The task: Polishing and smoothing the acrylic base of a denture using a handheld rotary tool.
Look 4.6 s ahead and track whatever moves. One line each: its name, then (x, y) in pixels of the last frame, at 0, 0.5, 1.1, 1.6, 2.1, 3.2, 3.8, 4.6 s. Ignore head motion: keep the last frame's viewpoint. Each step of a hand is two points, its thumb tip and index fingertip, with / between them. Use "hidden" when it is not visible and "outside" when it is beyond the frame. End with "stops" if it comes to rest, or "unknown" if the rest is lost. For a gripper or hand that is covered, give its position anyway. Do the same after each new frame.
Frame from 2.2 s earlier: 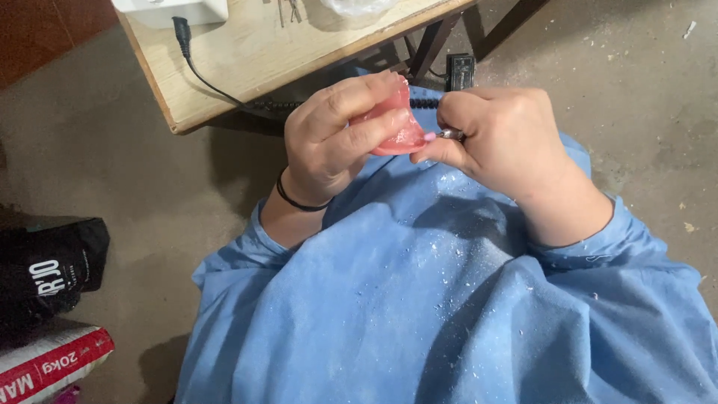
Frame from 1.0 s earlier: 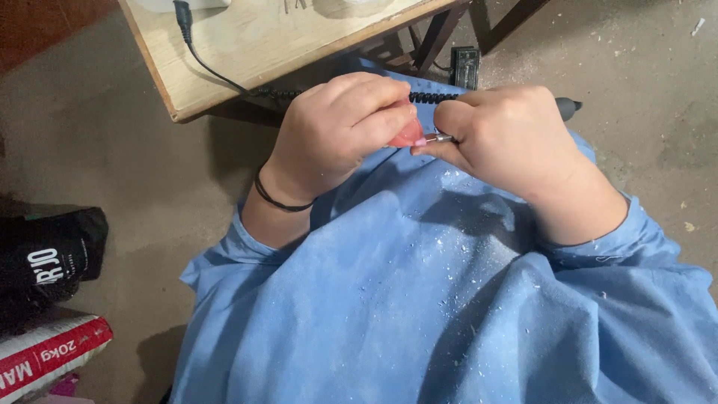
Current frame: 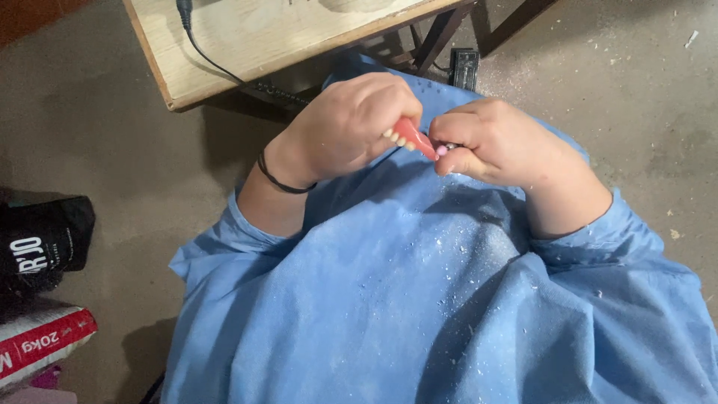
pink acrylic denture: (408, 136) (415, 131) (419, 127) (406, 133) (416, 138) (423, 152) (418, 147) (425, 121)
rotary handpiece with pink bur: (454, 146) (464, 135) (469, 134) (486, 118) (504, 133) (471, 138) (461, 143) (513, 112)
left hand: (411, 138)/(408, 126) (422, 141)/(413, 126) (431, 133)/(429, 121) (408, 124)/(410, 102) (413, 140)/(413, 116) (418, 141)/(427, 149) (419, 142)/(418, 132) (439, 167)/(450, 75)
right hand: (441, 170)/(439, 152) (446, 162)/(445, 137) (444, 163)/(455, 136) (442, 146)/(466, 120) (444, 146)/(447, 117) (440, 167)/(453, 135) (438, 168)/(452, 138) (464, 100)/(471, 114)

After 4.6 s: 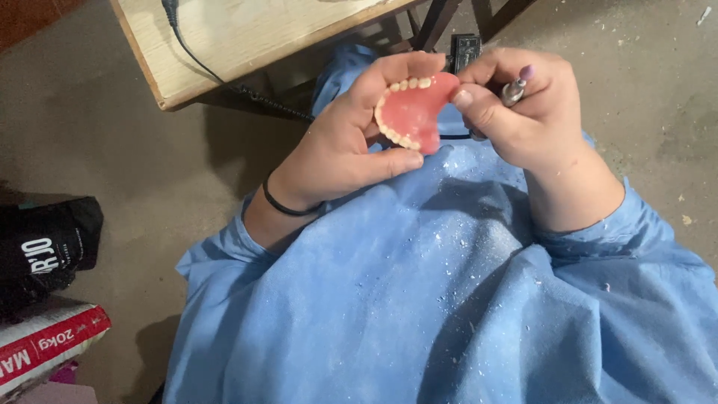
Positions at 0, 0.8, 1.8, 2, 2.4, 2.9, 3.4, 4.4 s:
pink acrylic denture: (413, 111) (409, 125) (403, 123) stops
rotary handpiece with pink bur: (506, 99) (521, 77) (469, 118) (467, 118) (464, 123) (466, 117) (463, 125) (463, 119)
left hand: (429, 159)/(436, 63) (422, 164)/(427, 87) (409, 151)/(423, 78) (406, 152)/(425, 77) (405, 153)/(428, 79) (405, 149)/(431, 78) (400, 152)/(432, 83) (405, 148)/(430, 77)
right hand: (454, 88)/(463, 102) (488, 56)/(488, 70) (445, 140)/(485, 127) (443, 141)/(477, 128) (444, 144)/(471, 128) (441, 138)/(477, 123) (440, 142)/(473, 128) (436, 139)/(466, 121)

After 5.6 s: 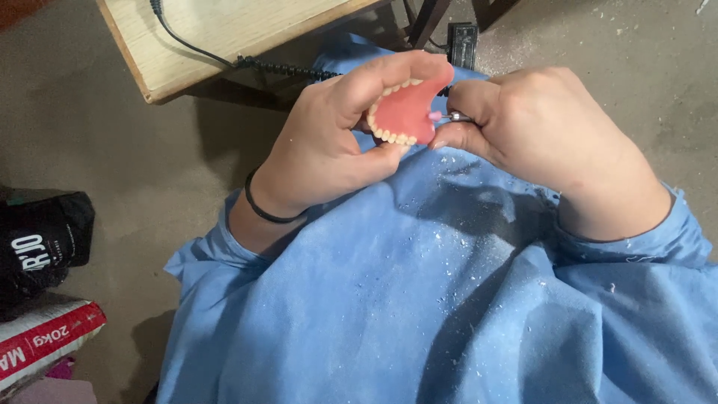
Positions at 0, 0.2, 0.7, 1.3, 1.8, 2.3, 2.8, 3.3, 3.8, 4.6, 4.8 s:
pink acrylic denture: (404, 109) (403, 108) (399, 101) (407, 107) (407, 103) (419, 108) (419, 109) (427, 88) (416, 113) stops
rotary handpiece with pink bur: (464, 117) (464, 118) (466, 118) (463, 107) (468, 116) (504, 96) (513, 103) (522, 107) (498, 98) (489, 102) (487, 104)
left hand: (408, 135)/(432, 60) (401, 140)/(433, 65) (403, 134)/(424, 50) (398, 128)/(441, 64) (397, 134)/(434, 56) (432, 147)/(434, 88) (428, 152)/(426, 98) (443, 140)/(431, 89) (441, 149)/(444, 79) (449, 148)/(439, 75) (449, 145)/(438, 73)
right hand: (437, 138)/(479, 118) (434, 137)/(476, 122) (433, 127)/(482, 123) (434, 125)/(476, 101) (432, 126)/(492, 108) (462, 120)/(485, 94) (464, 113)/(477, 96) (464, 113)/(465, 103) (450, 119)/(480, 92) (452, 114)/(490, 111) (451, 110)/(492, 111)

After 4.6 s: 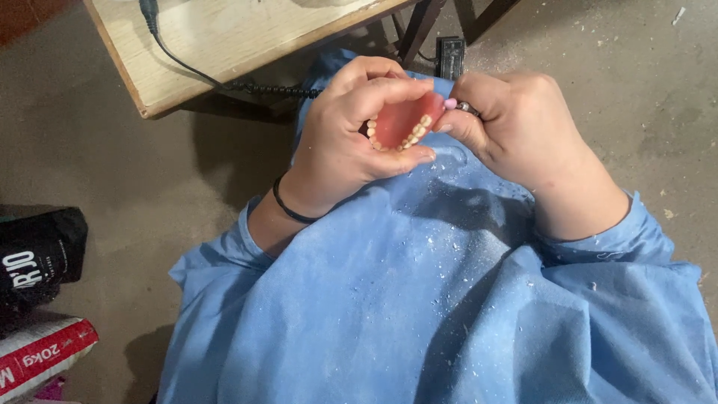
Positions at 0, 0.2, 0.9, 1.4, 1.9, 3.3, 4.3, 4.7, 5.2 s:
pink acrylic denture: (403, 120) (401, 119) (401, 117) (402, 116) (399, 113) (397, 111) (402, 103) stops
rotary handpiece with pink bur: (472, 110) (470, 112) (470, 108) (470, 101) (464, 105) (458, 100) (464, 101) (459, 110) (459, 104)
left hand: (436, 153)/(423, 85) (436, 150)/(422, 83) (437, 146)/(422, 81) (432, 139)/(417, 77) (431, 137)/(413, 77) (426, 129)/(406, 78) (444, 135)/(414, 72) (443, 134)/(413, 70) (442, 138)/(410, 67)
right hand: (438, 121)/(474, 119) (437, 118)/(475, 118) (435, 119)/(476, 114) (432, 114)/(481, 106) (430, 112)/(478, 113) (424, 102)/(477, 107) (431, 105)/(474, 110) (430, 109)/(473, 114) (425, 112)/(465, 113)

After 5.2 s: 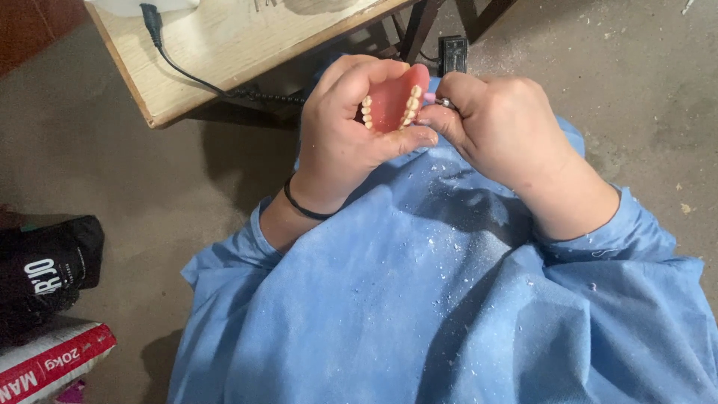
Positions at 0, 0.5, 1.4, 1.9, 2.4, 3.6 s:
left hand: (435, 138)/(400, 69) (435, 131)/(398, 67) (433, 129)/(395, 66) (431, 132)/(407, 75) (435, 139)/(415, 80) (434, 140)/(405, 69)

